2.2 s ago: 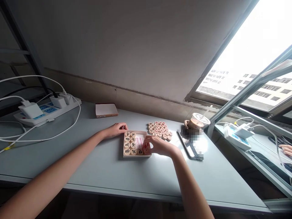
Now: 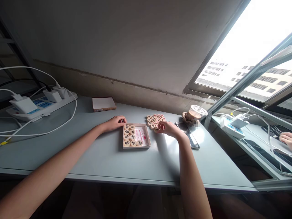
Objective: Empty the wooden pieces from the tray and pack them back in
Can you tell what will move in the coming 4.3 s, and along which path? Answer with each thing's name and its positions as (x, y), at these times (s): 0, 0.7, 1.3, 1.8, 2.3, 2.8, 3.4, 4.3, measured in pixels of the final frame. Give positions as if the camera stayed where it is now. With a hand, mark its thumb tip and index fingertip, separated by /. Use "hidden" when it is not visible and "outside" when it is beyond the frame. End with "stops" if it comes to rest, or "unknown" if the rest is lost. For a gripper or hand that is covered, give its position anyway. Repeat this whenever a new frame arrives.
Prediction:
round wooden chess piece: (140, 144) (140, 144) (162, 131) (162, 131) (162, 131) (161, 132) hidden hidden
round wooden chess piece: (132, 127) (132, 127) (132, 127) (132, 127) (132, 127) (132, 127) (132, 127) (140, 119)
right hand: (158, 131)/(160, 130) (144, 144)/(138, 140) (162, 132)/(163, 130) (164, 134)/(162, 130) (163, 134)/(163, 131) (162, 133)/(166, 136) (146, 137)/(143, 134) (139, 120)/(140, 118)

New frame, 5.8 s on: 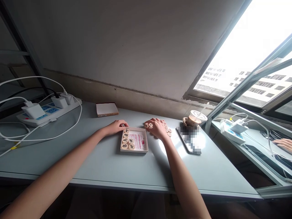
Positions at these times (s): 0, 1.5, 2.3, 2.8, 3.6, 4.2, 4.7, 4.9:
round wooden chess piece: (130, 141) (150, 128) hidden hidden hidden hidden hidden hidden
round wooden chess piece: (131, 147) (131, 147) (131, 147) (141, 133) (152, 132) (148, 130) hidden hidden
right hand: (146, 127)/(146, 124) (148, 132)/(148, 126) (134, 148)/(129, 144) (141, 139)/(138, 135) (151, 136)/(152, 132) (147, 132)/(146, 127) (146, 129)/(143, 126) (147, 129)/(144, 124)

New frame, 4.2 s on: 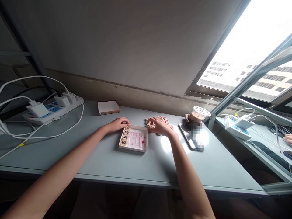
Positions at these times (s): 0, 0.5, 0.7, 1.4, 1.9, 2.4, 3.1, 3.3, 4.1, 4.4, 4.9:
shallow square tray: (134, 139) (133, 139) (134, 139) (134, 140) (133, 140) (134, 141) (134, 140) (134, 141) (134, 142) (132, 145) (132, 145)
round wooden chess piece: (127, 128) (127, 128) (127, 128) (127, 128) (128, 129) (156, 127) (155, 132) (155, 133) (155, 133) hidden hidden
round wooden chess piece: (126, 133) (126, 133) (126, 133) (126, 133) (126, 133) (126, 133) (126, 133) (126, 133) (127, 135) (132, 128) (144, 124)
right hand: (149, 129)/(148, 124) (148, 126)/(145, 123) (149, 126)/(145, 121) (137, 132)/(133, 126) (129, 133)/(128, 128) (156, 133)/(154, 129) (157, 136)/(156, 133) (157, 136)/(156, 131) (130, 139)/(126, 132) (131, 132)/(131, 127) (143, 124)/(143, 119)

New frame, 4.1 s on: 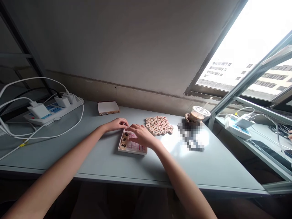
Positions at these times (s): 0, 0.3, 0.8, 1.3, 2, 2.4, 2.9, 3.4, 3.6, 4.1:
shallow square tray: (133, 142) (132, 144) (131, 144) (131, 145) (130, 145) (129, 146) stops
round wooden chess piece: (126, 134) (132, 128) (144, 124) hidden hidden hidden hidden hidden hidden hidden
round wooden chess piece: (125, 140) (125, 140) (125, 140) (125, 140) (145, 124) (144, 125) (144, 126) hidden hidden hidden
round wooden chess piece: (123, 146) (123, 146) (123, 146) (123, 146) (123, 146) (123, 146) (116, 148) (146, 127) (146, 128) hidden
right hand: (130, 139)/(126, 131) (131, 132)/(131, 127) (143, 124)/(143, 119) (135, 129)/(131, 125) (145, 126)/(146, 123) (144, 126)/(142, 124) (121, 152)/(116, 145) (144, 129)/(145, 126) (146, 131)/(146, 125) (137, 132)/(134, 131)

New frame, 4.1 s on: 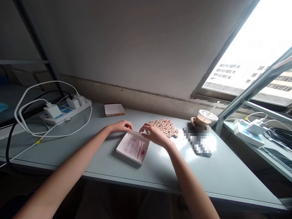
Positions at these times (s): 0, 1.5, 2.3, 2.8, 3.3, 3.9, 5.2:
shallow square tray: (133, 147) (130, 141) stops
folded red-printed board sheet: (135, 148) (154, 148) (150, 127) (132, 138) (131, 139) (132, 140) (134, 140)
left hand: (132, 131)/(133, 133) (130, 123)/(129, 126) (134, 122)/(133, 126) (134, 132)/(132, 130) (131, 134)/(131, 130) (130, 135)/(133, 131) (133, 135)/(134, 135)
right hand: (142, 134)/(139, 134) (158, 145)/(157, 140) (154, 122)/(154, 124) (137, 133)/(134, 129) (137, 136)/(133, 131) (135, 138)/(135, 137) (161, 139)/(158, 135)

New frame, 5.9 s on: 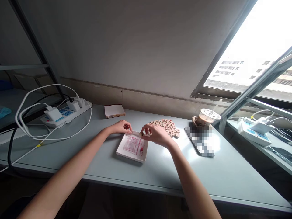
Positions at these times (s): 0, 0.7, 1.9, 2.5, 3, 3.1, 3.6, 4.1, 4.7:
shallow square tray: (133, 147) (134, 151) (135, 151) (134, 151) (136, 150) (136, 149) (134, 142) stops
round wooden chess piece: (142, 133) (133, 135) (131, 136) (130, 136) (130, 136) (128, 134) stops
round wooden chess piece: hidden hidden (150, 131) (135, 138) (135, 137) (132, 135) stops
round wooden chess piece: hidden hidden hidden hidden hidden hidden (150, 129) (141, 132) (140, 133)
left hand: (132, 133)/(131, 133) (134, 131)/(133, 135) (134, 139)/(135, 135) (134, 138)/(136, 135) (137, 136)/(136, 134) (137, 137)/(136, 135) (135, 131)/(132, 130) stops
right hand: (143, 137)/(143, 133) (133, 138)/(134, 136) (150, 133)/(152, 132) (137, 140)/(138, 139) (138, 136)/(138, 138) (142, 131)/(141, 133) (149, 130)/(148, 128) (141, 132)/(141, 130) (140, 133)/(142, 133)

